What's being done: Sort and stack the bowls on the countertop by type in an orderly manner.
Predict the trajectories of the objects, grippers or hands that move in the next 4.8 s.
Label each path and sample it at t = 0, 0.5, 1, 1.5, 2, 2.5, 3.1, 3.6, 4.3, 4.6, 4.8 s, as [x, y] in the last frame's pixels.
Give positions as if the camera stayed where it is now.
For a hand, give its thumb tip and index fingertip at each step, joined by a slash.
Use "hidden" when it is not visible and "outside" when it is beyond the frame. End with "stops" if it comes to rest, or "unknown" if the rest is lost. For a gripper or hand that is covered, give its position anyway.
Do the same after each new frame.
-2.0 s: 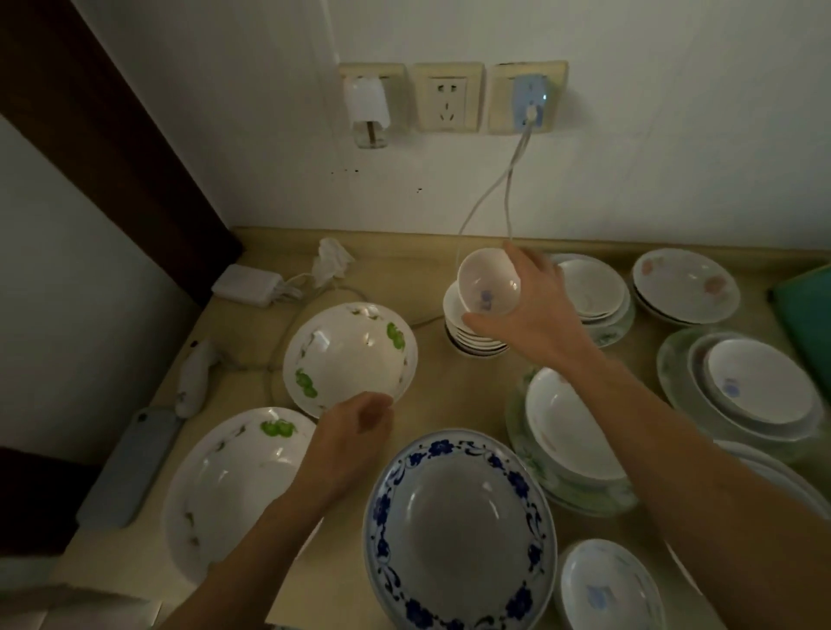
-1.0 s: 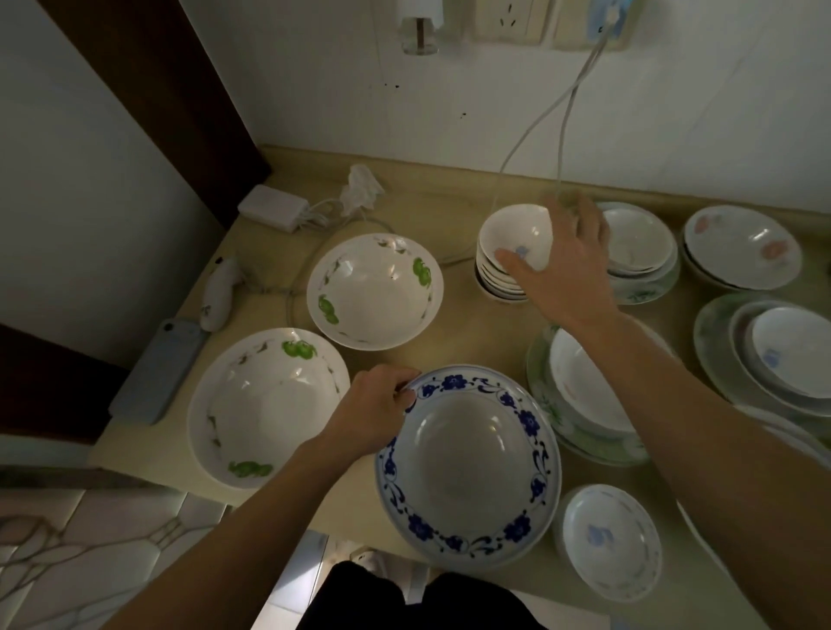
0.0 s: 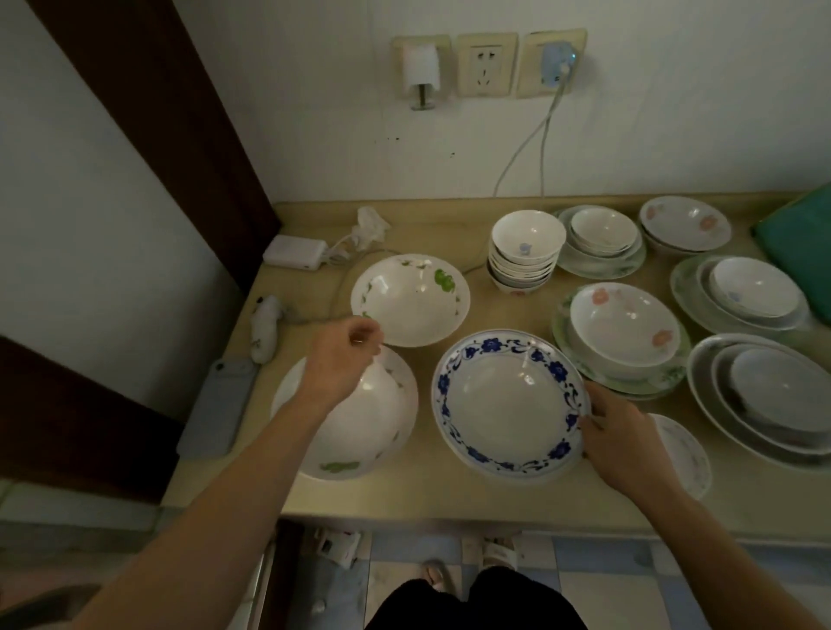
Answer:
large bowl with blue floral rim: [510, 403] [510, 403] [508, 405] [546, 475] stops
large white bowl with green fruit print: [356, 418] [349, 408] [325, 342] [470, 316] [510, 375] [509, 400] stops
white bowl with green fruit print: [410, 299] [410, 299] [410, 299] [410, 299] [410, 299] [410, 299] [410, 299] [408, 298] [408, 252] [452, 255] [484, 286]
left hand: [379, 335]/[381, 332] [294, 416]/[295, 411] [277, 379]/[289, 375] [404, 329]/[412, 325] [447, 376]/[444, 382] [452, 408]/[432, 422] [395, 330]/[382, 358] [361, 305]/[363, 305] [346, 234]/[349, 243] [378, 241]/[381, 244] [404, 279]/[416, 284]
right hand: [579, 412]/[565, 395] [560, 434]/[562, 380] [566, 408]/[565, 377] [555, 282]/[540, 298] [580, 372]/[577, 366] [571, 388]/[567, 382] [537, 322]/[543, 325] [462, 284]/[463, 290] [482, 246]/[479, 254] [533, 251]/[526, 257] [570, 289]/[557, 294]

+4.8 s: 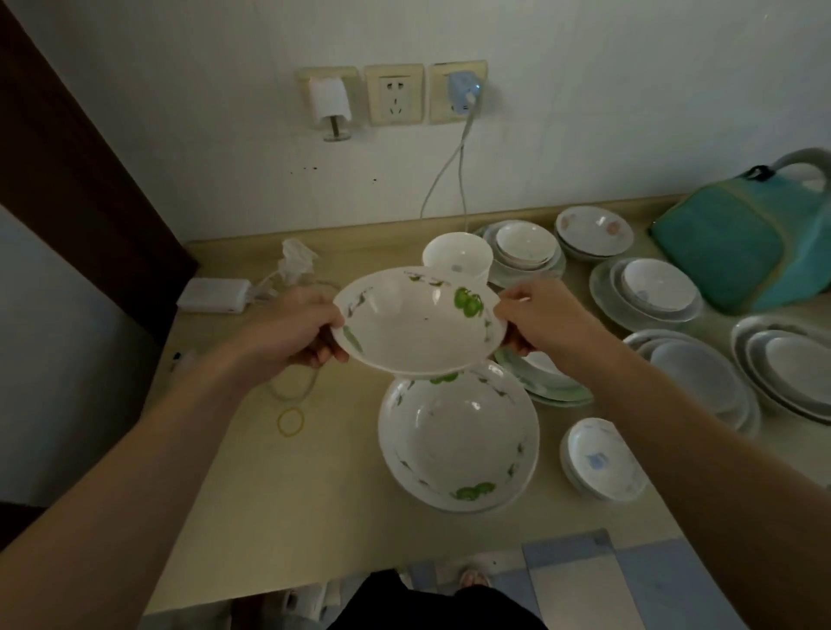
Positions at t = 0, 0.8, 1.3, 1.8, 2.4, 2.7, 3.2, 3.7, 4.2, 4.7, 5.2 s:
large bowl with blue floral rim: [502, 509] [502, 509] [502, 509] [475, 509] [374, 451] [403, 436] stops
large white bowl with green fruit print: [458, 438] [458, 438] [458, 438] [467, 504] [369, 447] [395, 434] stops
white bowl with green fruit print: [418, 321] [463, 418] [461, 428] [453, 426] [365, 378] stops
white bowl with pink flowers: [543, 362] [543, 362] [543, 362] [543, 362] [543, 362] [543, 362] [543, 362] [556, 333] [512, 345] [479, 433] [481, 443]
green-rimmed plate: [545, 384] [545, 384] [545, 384] [545, 384] [545, 384] [545, 384] [545, 384] [545, 384] [545, 384] [564, 343] [562, 340]
left hand: [334, 322]/[348, 326] [394, 425]/[396, 402] [393, 439]/[391, 428] [383, 406]/[404, 427] [309, 354]/[322, 366] [326, 343]/[318, 342] [513, 321]/[503, 315] [520, 351]/[515, 341] [488, 369]/[488, 354] [456, 462]/[454, 445] [461, 468]/[453, 455]
right hand: [501, 315]/[490, 321] [524, 395]/[522, 383] [522, 402]/[523, 397] [517, 396]/[508, 415] [427, 362]/[422, 377] [448, 359]/[444, 369] [609, 303]/[596, 301] [590, 308]/[576, 310] [588, 290]/[586, 301] [581, 315]/[575, 314] [580, 314]/[582, 314]

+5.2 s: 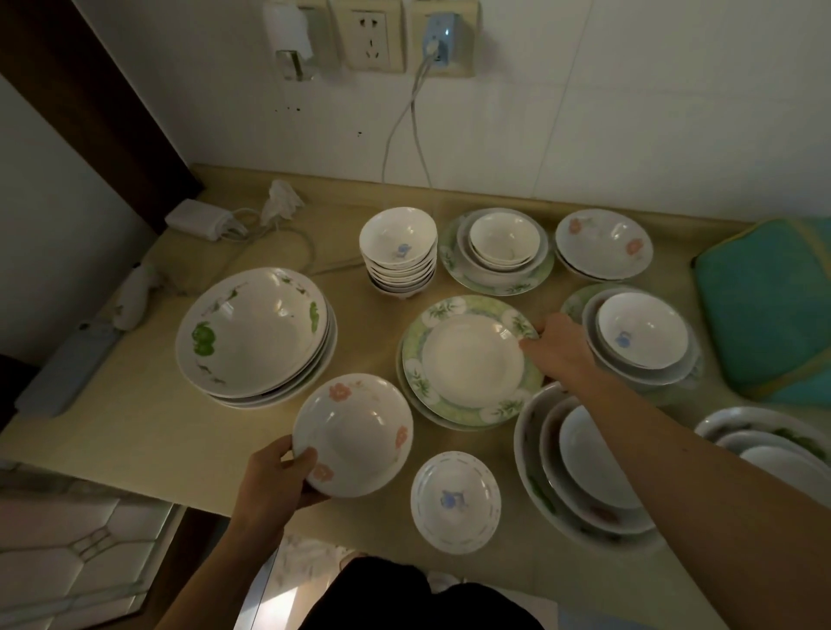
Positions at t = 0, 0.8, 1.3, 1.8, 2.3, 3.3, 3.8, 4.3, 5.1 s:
small plain white bowl: [504, 238] [504, 238] [504, 238] [504, 238] [495, 235] [495, 215] [477, 309] [493, 326] [430, 342]
small white bowl with blue motif: [503, 266] [503, 266] [503, 266] [503, 266] [481, 262] [473, 237] [447, 332] [417, 327] [399, 357]
left hand: [314, 451]/[316, 437] [350, 360]/[338, 360] [423, 330]/[404, 324] [403, 335]/[407, 328] [401, 333]/[408, 329] [391, 289]/[400, 288] [451, 296]/[468, 311] [401, 322]/[416, 300] [393, 336]/[419, 333]
right hand: [524, 337]/[532, 338] [534, 335]/[536, 337] [542, 336]/[542, 347] [525, 339]/[533, 349] [489, 254]/[515, 210] [471, 240]/[498, 175] [450, 340]/[474, 263] [498, 323]/[499, 283] [389, 385]/[434, 291]

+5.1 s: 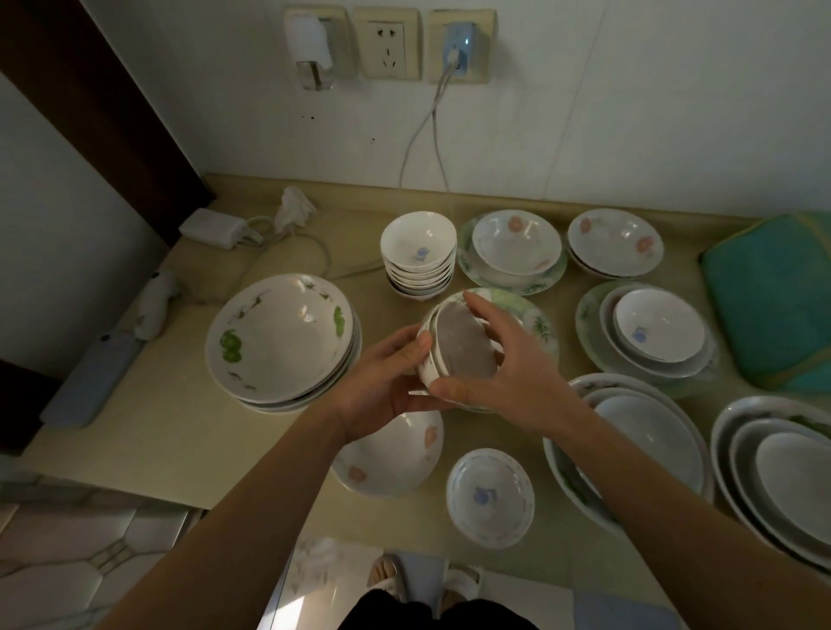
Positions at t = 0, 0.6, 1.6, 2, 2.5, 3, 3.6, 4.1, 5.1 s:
stack of small white bowls: [419, 279] [419, 279] [419, 279] [419, 279] [413, 279] [390, 277] [384, 271] stops
small plain white bowl: [464, 342] [401, 348] [416, 219] [417, 227] [417, 230] [391, 232] [378, 230] stops
small white bowl with blue motif: [431, 357] [378, 348] [417, 253] [414, 261] [410, 263] [387, 266] [377, 266] hidden hidden
left hand: [431, 337]/[450, 334] [394, 348]/[404, 338] [387, 230]/[385, 218] [391, 236]/[387, 221] [393, 204]/[401, 220] [371, 212]/[377, 235] [355, 177]/[353, 199] [503, 226]/[489, 224] [482, 260]/[474, 250]
right hand: [430, 385]/[464, 293] [374, 396]/[419, 286] [451, 223]/[465, 233] [449, 240]/[454, 236] [453, 236]/[448, 244] [426, 232]/[425, 245] [465, 221]/[452, 240] [628, 217]/[616, 226] [647, 236]/[649, 248]

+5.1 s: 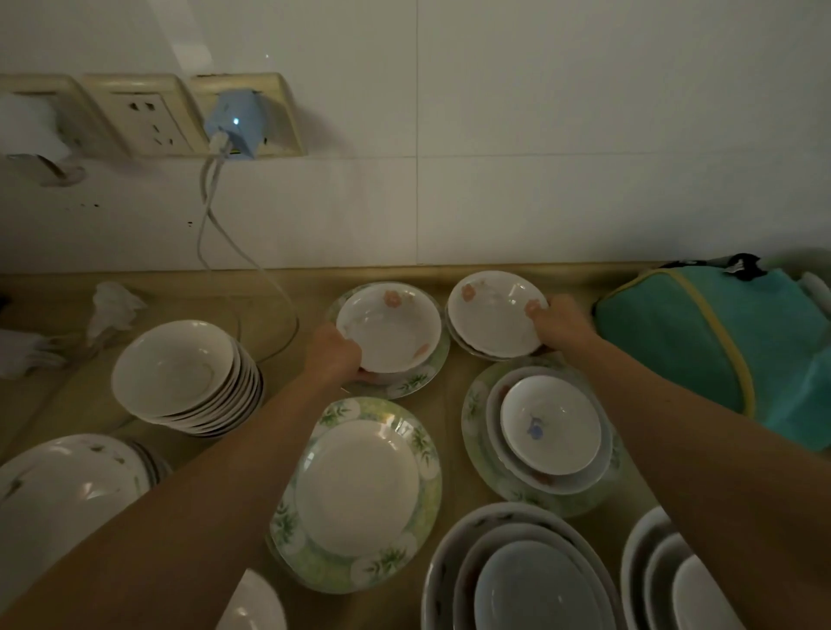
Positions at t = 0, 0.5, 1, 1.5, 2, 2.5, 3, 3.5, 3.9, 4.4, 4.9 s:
white bowl with pink flowers: [388, 327] [388, 334] [385, 335] [385, 374] [385, 374] [385, 374] [385, 380] [385, 393] [289, 567] outside outside
nested pair of pink-flowered bowls: [496, 314] [501, 307] [466, 278] [394, 314] [389, 326] [393, 328] [390, 328] [391, 323] [315, 429] outside outside
left hand: [351, 352]/[345, 336] [350, 352]/[349, 335] [351, 348]/[352, 334] [350, 311]/[354, 324] [343, 345]/[342, 337] [344, 347]/[330, 320] [344, 329]/[349, 327] [331, 323]/[339, 329] [230, 449]/[249, 443] outside outside
right hand: [532, 299]/[539, 307] [538, 317]/[538, 328] [499, 281]/[495, 296] [432, 283]/[435, 304] [425, 295]/[435, 317] [429, 302]/[439, 322] [425, 310]/[427, 326] [426, 307]/[425, 322] [354, 397]/[361, 421] [221, 575]/[235, 599] [228, 621]/outside

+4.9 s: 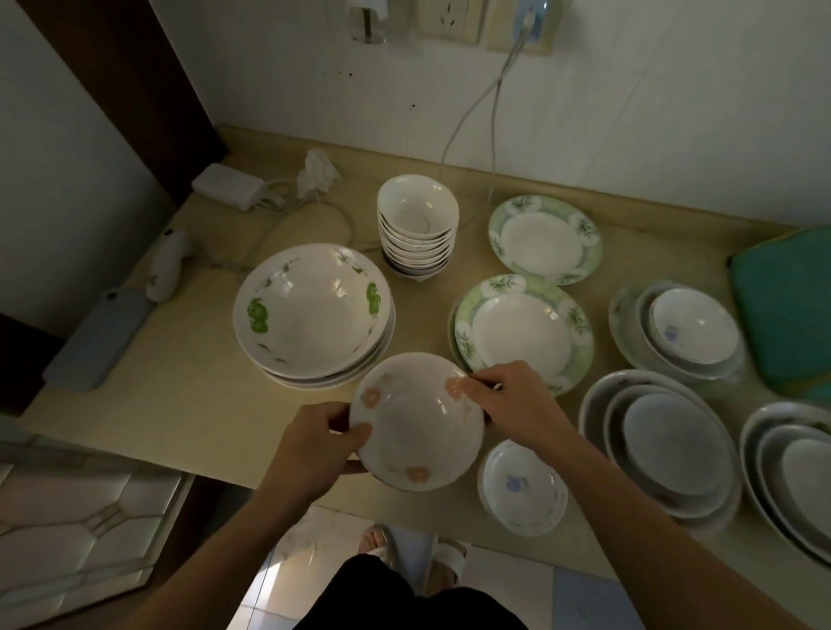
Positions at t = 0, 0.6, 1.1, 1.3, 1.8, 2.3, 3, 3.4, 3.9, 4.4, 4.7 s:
white bowl with pink flowers: hidden hidden hidden [394, 481] [405, 468] stops
green-rimmed plate: [523, 333] [523, 333] [523, 333] [523, 333] [523, 333] [527, 336] [554, 278] [573, 262] [522, 329] [512, 338] [512, 338]
white bowl with pink flowers: [417, 487] [413, 484] [388, 494] [380, 495] hidden hidden hidden hidden hidden hidden hidden
nested pair of pink-flowered bowls: [417, 421] [419, 419] [401, 425] [397, 426] [401, 434] stops
left hand: [367, 426]/[373, 413] [374, 425]/[356, 410] [350, 439]/[359, 442] [349, 439]/[353, 448] [405, 359]/[409, 374] [464, 314]/[455, 315] [482, 257]/[494, 265] [501, 243]/[501, 235] [457, 316]/[467, 311] [451, 327]/[449, 321] [449, 330]/[452, 323]
right hand: [456, 378]/[465, 399] [454, 379]/[465, 399] [428, 385]/[458, 414] [422, 387]/[454, 420] [565, 338]/[554, 349] [589, 323]/[600, 336] [619, 278]/[609, 283] [652, 264]/[638, 265] [583, 324]/[579, 323] [573, 331]/[578, 328] [570, 329]/[580, 340]

